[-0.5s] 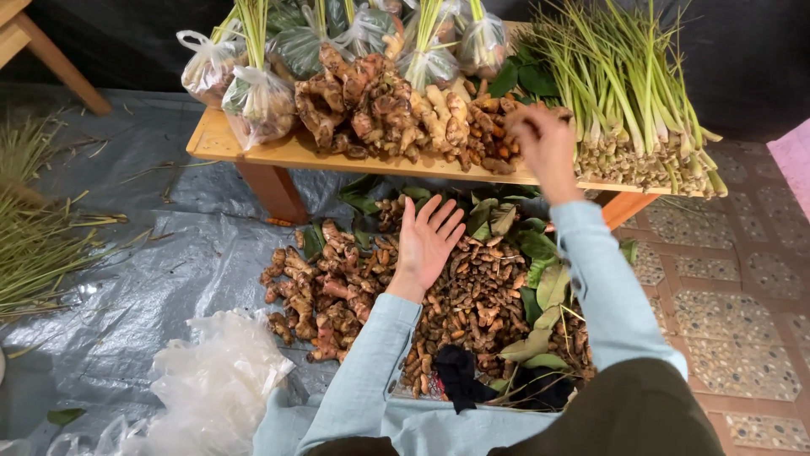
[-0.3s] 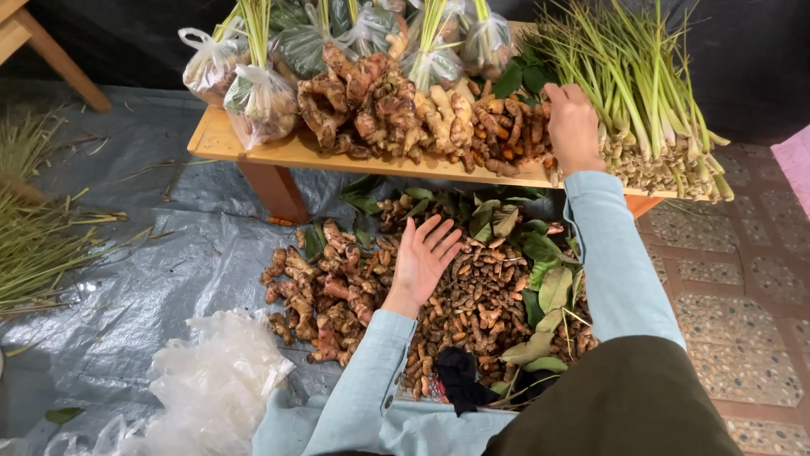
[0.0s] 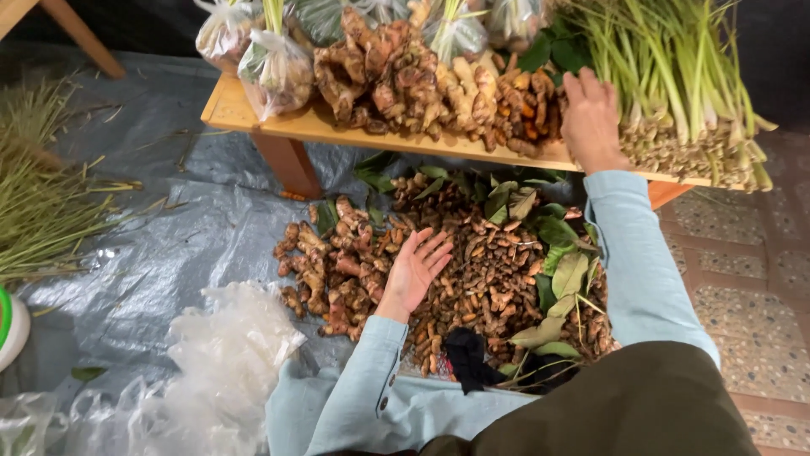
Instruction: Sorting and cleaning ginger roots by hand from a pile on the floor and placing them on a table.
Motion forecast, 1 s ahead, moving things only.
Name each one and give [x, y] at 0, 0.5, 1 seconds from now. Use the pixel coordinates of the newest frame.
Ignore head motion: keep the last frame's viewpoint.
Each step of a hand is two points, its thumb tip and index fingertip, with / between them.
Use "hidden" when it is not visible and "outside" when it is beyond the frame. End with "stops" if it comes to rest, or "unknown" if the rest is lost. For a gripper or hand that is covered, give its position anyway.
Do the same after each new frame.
left hand: [411, 235]/[430, 229] [360, 303]/[372, 297] [401, 335]/[399, 330]
right hand: [578, 102]/[569, 75] [444, 324]/[450, 302] [476, 337]/[477, 327]

